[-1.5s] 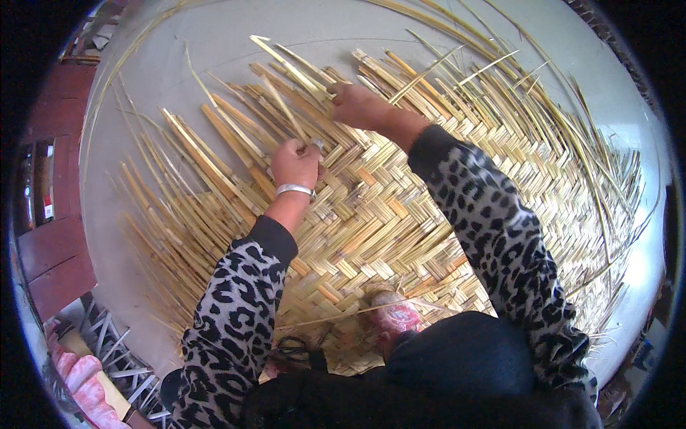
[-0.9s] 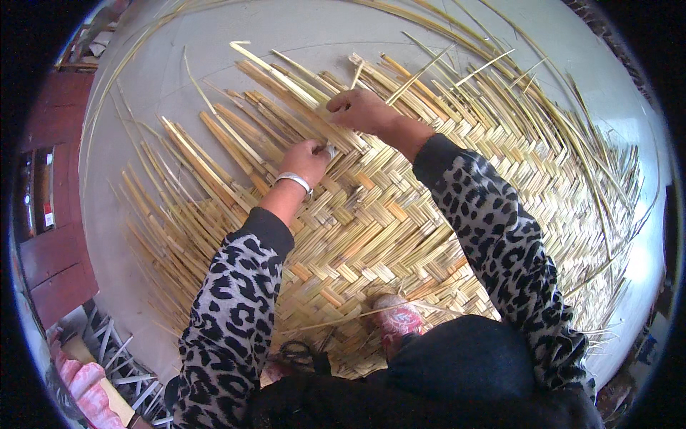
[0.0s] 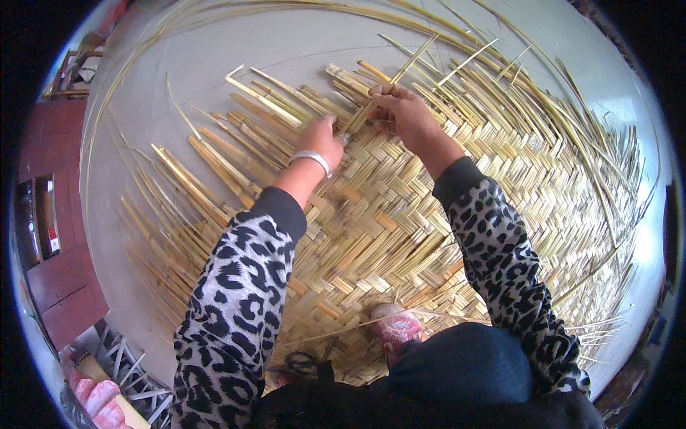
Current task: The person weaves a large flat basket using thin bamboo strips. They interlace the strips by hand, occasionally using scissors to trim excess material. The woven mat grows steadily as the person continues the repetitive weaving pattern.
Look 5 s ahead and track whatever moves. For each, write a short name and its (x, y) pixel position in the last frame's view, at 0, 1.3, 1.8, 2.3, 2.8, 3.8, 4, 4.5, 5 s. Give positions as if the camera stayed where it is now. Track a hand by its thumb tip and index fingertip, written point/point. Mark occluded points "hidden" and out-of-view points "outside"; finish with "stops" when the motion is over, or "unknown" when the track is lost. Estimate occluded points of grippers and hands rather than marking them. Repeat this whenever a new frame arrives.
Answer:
flat bamboo weaving strip: (354, 123) (323, 124) (322, 125) (340, 125) (327, 139) (360, 152) (365, 150) (378, 143) (378, 143)
left hand: (340, 135)/(333, 119) (340, 129)/(332, 142) (336, 130)/(334, 142) (345, 131)/(343, 138) (331, 142)/(326, 130) (367, 184)/(370, 159) (364, 180)/(364, 160) (355, 161)/(358, 129) (352, 165)/(353, 134)
right hand: (376, 95)/(374, 94) (333, 99)/(336, 93) (337, 106)/(330, 97) (337, 113)/(325, 98) (346, 105)/(341, 95) (391, 145)/(385, 126) (386, 168)/(380, 150) (391, 170)/(392, 152) (387, 174)/(390, 156)

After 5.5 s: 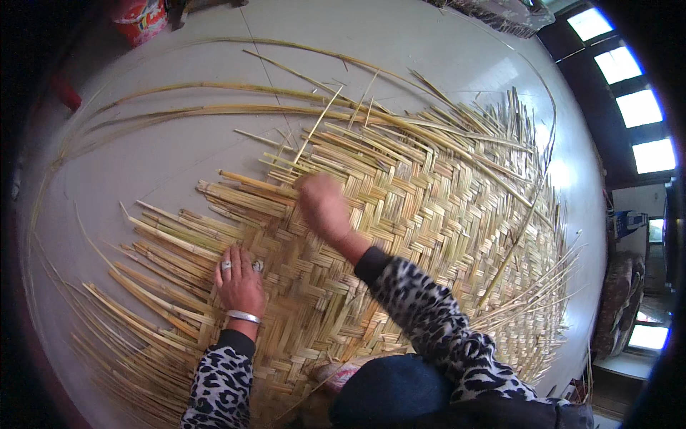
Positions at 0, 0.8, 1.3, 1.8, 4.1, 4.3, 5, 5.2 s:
long bamboo strip: (332, 100) (377, 108) (380, 120) (386, 66) outside outside (161, 413) (170, 400)
right hand: (307, 197)/(305, 187) (374, 106)/(383, 112) (379, 116)/(387, 121) (371, 61)/(383, 70) (208, 399)/(214, 382) (180, 422)/(182, 409) (164, 407)/(155, 401) (173, 393)/(169, 385)

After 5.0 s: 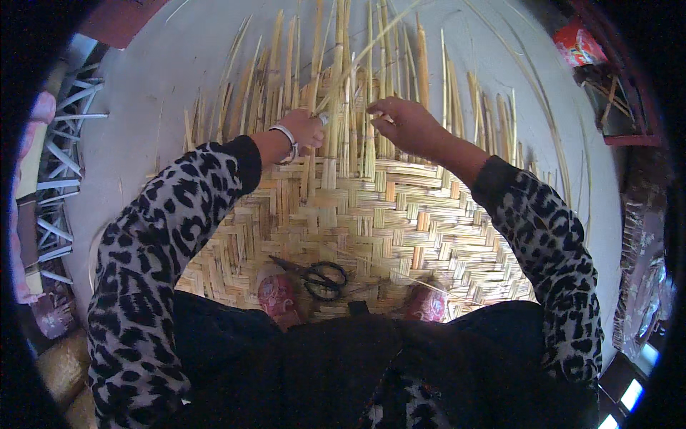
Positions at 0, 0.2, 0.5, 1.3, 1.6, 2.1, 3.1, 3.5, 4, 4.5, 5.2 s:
long bamboo strip: (317, 110) (312, 123) (301, 120) (309, 129) (309, 132) (314, 129) (368, 150) (377, 155) (390, 145) (371, 137) (385, 142)
left hand: (322, 127)/(317, 133) (308, 129)/(310, 137) (305, 138)/(298, 137) (322, 120)/(328, 126) (327, 128)/(331, 130) (313, 142)/(317, 152) (293, 153)/(284, 150) (326, 156)/(324, 145) (380, 154)/(368, 146) (372, 143)/(359, 148) (382, 150)/(372, 148)
right hand: (376, 123)/(371, 109) (360, 132)/(357, 125) (350, 118)/(351, 123) (353, 76)/(340, 86) (353, 87)/(344, 89) (368, 77)/(357, 84) (437, 147)/(431, 153) (462, 157)/(449, 158) (465, 116)/(446, 122) (419, 113)/(424, 120) (445, 100)/(436, 96)

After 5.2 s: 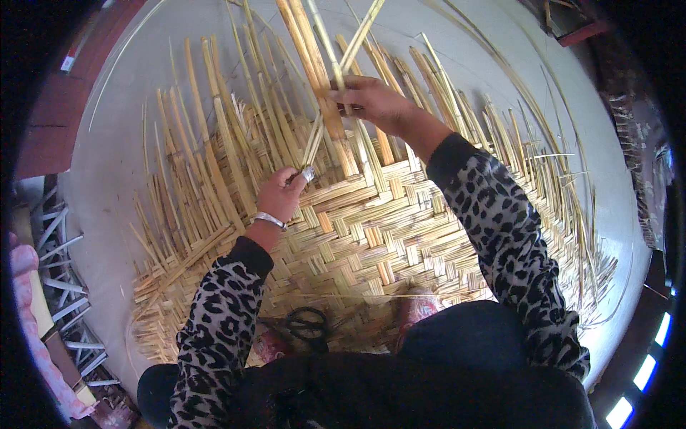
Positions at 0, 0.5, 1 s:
long bamboo strip: (305, 166) (337, 175) (370, 160)
left hand: (304, 178)/(297, 179) (304, 183)/(301, 171) (379, 166)/(375, 151)
right hand: (332, 98)/(327, 95) (400, 148)/(399, 144) (448, 130)/(432, 136)

